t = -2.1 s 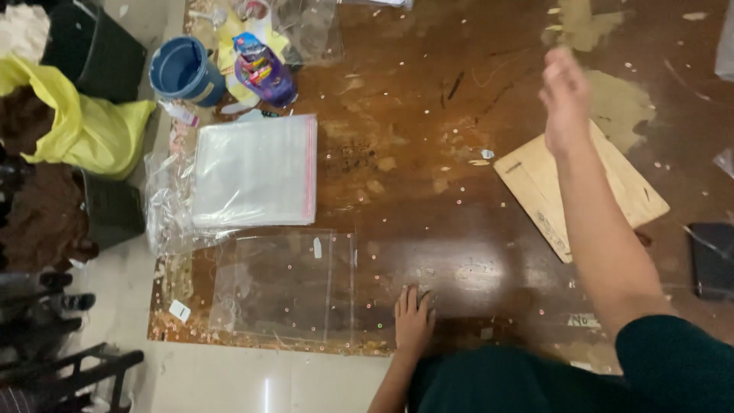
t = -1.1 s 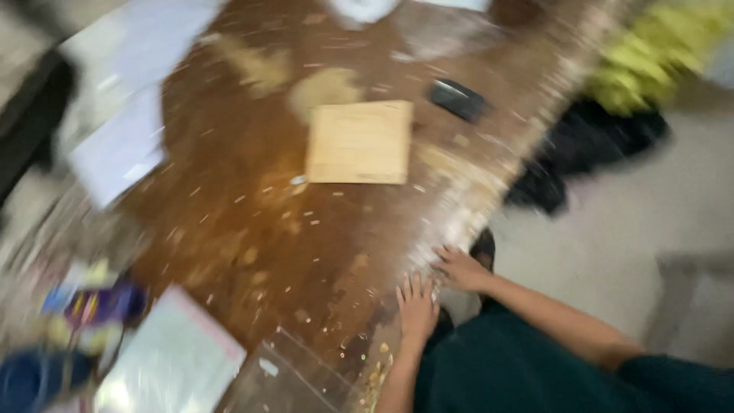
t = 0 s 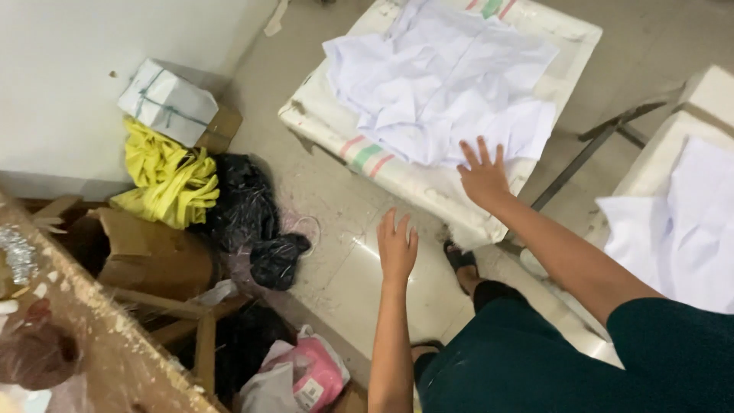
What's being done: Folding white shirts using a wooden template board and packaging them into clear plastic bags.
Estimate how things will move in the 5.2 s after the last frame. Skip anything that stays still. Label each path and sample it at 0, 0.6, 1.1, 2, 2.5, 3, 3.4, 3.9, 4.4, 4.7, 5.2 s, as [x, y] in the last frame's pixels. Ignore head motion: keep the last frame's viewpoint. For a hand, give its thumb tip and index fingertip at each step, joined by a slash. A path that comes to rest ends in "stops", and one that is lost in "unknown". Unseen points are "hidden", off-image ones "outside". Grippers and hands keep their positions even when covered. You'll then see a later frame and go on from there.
white collared shirt: [447, 103] [450, 162] [372, 308] outside outside outside outside outside outside outside outside
left hand: [413, 229]/[409, 217] [401, 167]/[387, 150] [292, 360]/[286, 359] outside outside outside outside outside outside outside outside
right hand: [466, 180]/[461, 168] [426, 265]/[419, 270] outside outside outside outside outside outside outside outside outside

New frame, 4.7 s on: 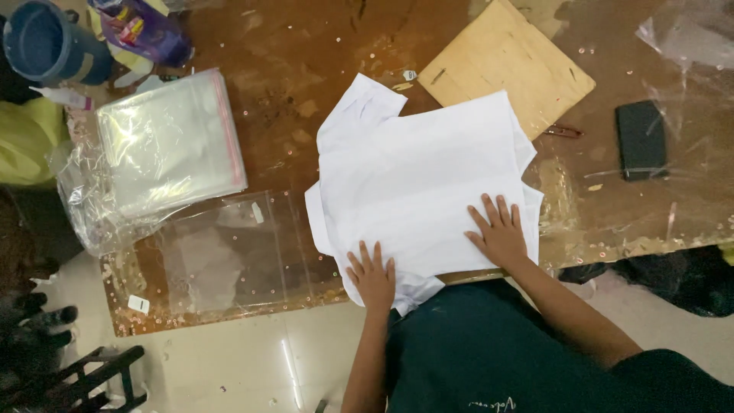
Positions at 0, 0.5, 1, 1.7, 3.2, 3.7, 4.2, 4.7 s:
wooden template board: [507, 76] [508, 74] [506, 55] [377, 211] [322, 209] stops
white collared shirt: [422, 189] [426, 192] [426, 192] [426, 192] [428, 193] [443, 197] [445, 184] [439, 175]
left hand: [392, 261]/[377, 244] [388, 229]/[372, 210] [386, 229]/[369, 208] [368, 301]/[364, 291] [365, 311]/[366, 304] [354, 270]/[358, 278] [398, 261]/[394, 247] [396, 251]/[393, 231]
right hand: [466, 234]/[469, 209] [555, 95]/[557, 89] [554, 50]/[596, 35] [389, 179]/[395, 164] [515, 252]/[542, 251] [527, 240]/[540, 240] [437, 266]/[437, 244] [490, 233]/[501, 211]

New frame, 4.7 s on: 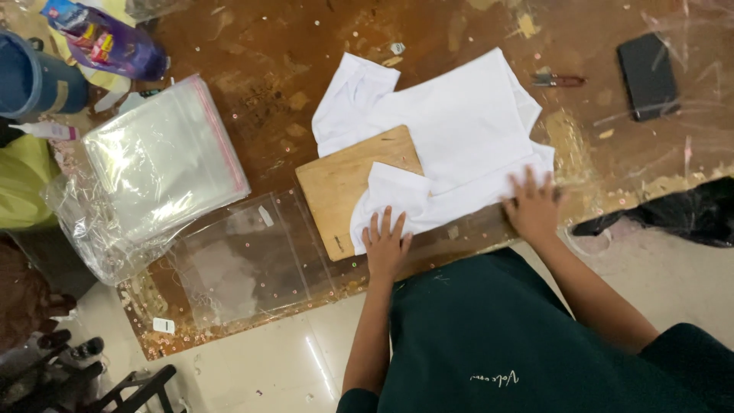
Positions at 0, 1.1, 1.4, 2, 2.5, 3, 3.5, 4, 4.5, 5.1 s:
wooden template board: [359, 189] [359, 189] [359, 189] [359, 189] [359, 189] [359, 189] [359, 189] [359, 189] [373, 175] [449, 202]
white collared shirt: [442, 149] [428, 168] [426, 175] [420, 176] [434, 171] [428, 166] [390, 189] [375, 190] [353, 168] [391, 177]
left hand: [410, 234]/[404, 214] [349, 196]/[352, 196] [358, 182]/[346, 172] [348, 205]/[348, 199] [408, 199]/[397, 182] [538, 194]/[525, 168] [432, 221]/[432, 215] [359, 249]/[360, 255] [340, 256]/[335, 255] [394, 241]/[382, 238]
right hand: [502, 199]/[511, 175] [499, 143]/[498, 138] [407, 151]/[402, 126] [417, 193]/[404, 193] [476, 138]/[476, 112] [505, 106]/[511, 93] [398, 112]/[395, 124] [343, 147]/[332, 135] [390, 122]/[381, 114] [447, 148]/[447, 137]

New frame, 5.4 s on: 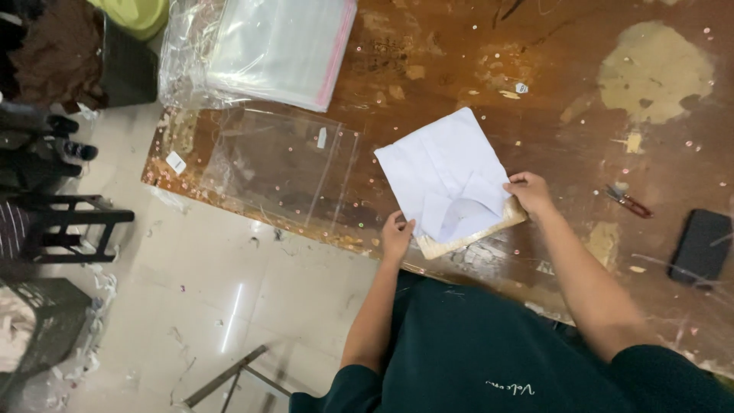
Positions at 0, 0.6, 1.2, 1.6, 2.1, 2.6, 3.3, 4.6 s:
wooden template board: [470, 234] [487, 228] [613, 243] [614, 181] stops
white collared shirt: [445, 174] [442, 169] [466, 199] [465, 200] [465, 207] [465, 212] [458, 205] [480, 236]
clear plastic bag: [284, 168] [284, 168] [284, 168] [284, 168] [284, 168] [284, 168] [313, 166] [440, 171]
left hand: [412, 221]/[400, 213] [433, 184]/[432, 164] [458, 209]/[466, 188] [438, 228]/[407, 208] [444, 224]/[433, 192] [343, 188]/[342, 184] [346, 182]/[342, 178] [465, 236]/[482, 226]
right hand: [503, 185]/[509, 179] [473, 239]/[471, 245] [617, 292]/[617, 285] [525, 201]/[537, 198] [484, 201]/[510, 185] [465, 212]/[478, 216] [457, 205]/[470, 211] [478, 251]/[481, 243]

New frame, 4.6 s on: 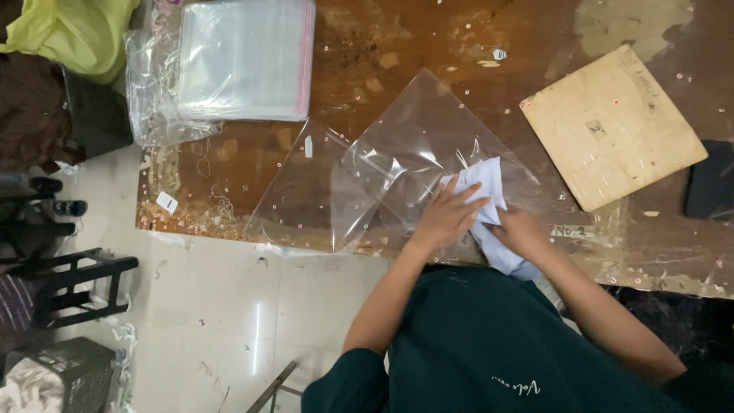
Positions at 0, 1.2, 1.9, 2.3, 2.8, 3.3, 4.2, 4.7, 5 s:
white collared shirt: [487, 212] [476, 174] [470, 146] [463, 138] [447, 122] [444, 126] [443, 125] [450, 158] [450, 155]
clear plastic bag: [434, 155] [475, 172] [466, 141] [460, 140] [451, 132] [447, 135] [443, 134] [449, 156] [447, 153]
left hand: [473, 216]/[489, 203] [454, 217]/[432, 200] [501, 180]/[493, 162] [431, 210]/[408, 178] [422, 216]/[416, 212] [412, 213]/[418, 217] [410, 223]/[409, 220] [411, 215]/[403, 214] [447, 224]/[452, 205]
right hand: [489, 228]/[490, 219] [457, 229]/[454, 208] [482, 223]/[480, 221] [500, 203]/[504, 190] [470, 221]/[472, 212] [424, 230]/[425, 228] [518, 191]/[511, 187] [528, 191]/[532, 180] [510, 186]/[510, 182]

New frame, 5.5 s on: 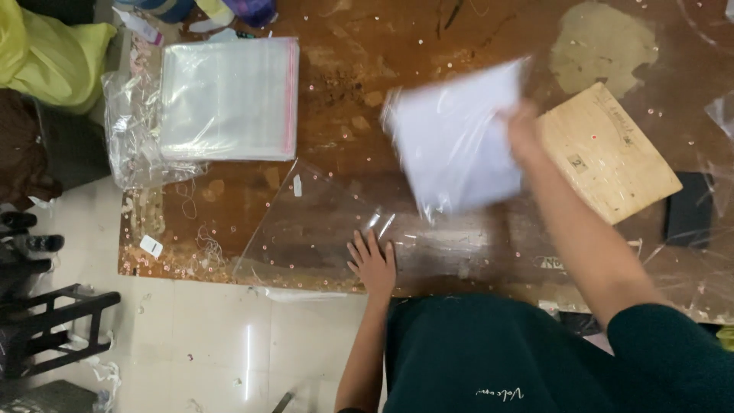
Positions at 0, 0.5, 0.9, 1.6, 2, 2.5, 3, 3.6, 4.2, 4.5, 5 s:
white collared shirt: hidden hidden hidden outside outside outside outside outside outside [646, 294] [510, 215]
clear plastic bag with small label: [312, 229] [316, 207] [324, 211] stops
left hand: [389, 245]/[370, 231] [367, 243]/[365, 235] [454, 279]/[459, 266] outside outside outside outside outside [531, 405]/[520, 406] [435, 290]/[430, 300] [433, 237]/[424, 217]
right hand: [498, 106]/[510, 104] [515, 186]/[518, 178] [488, 272]/[486, 260] outside outside outside outside outside outside [596, 154]/[592, 139] [548, 219]/[562, 200]

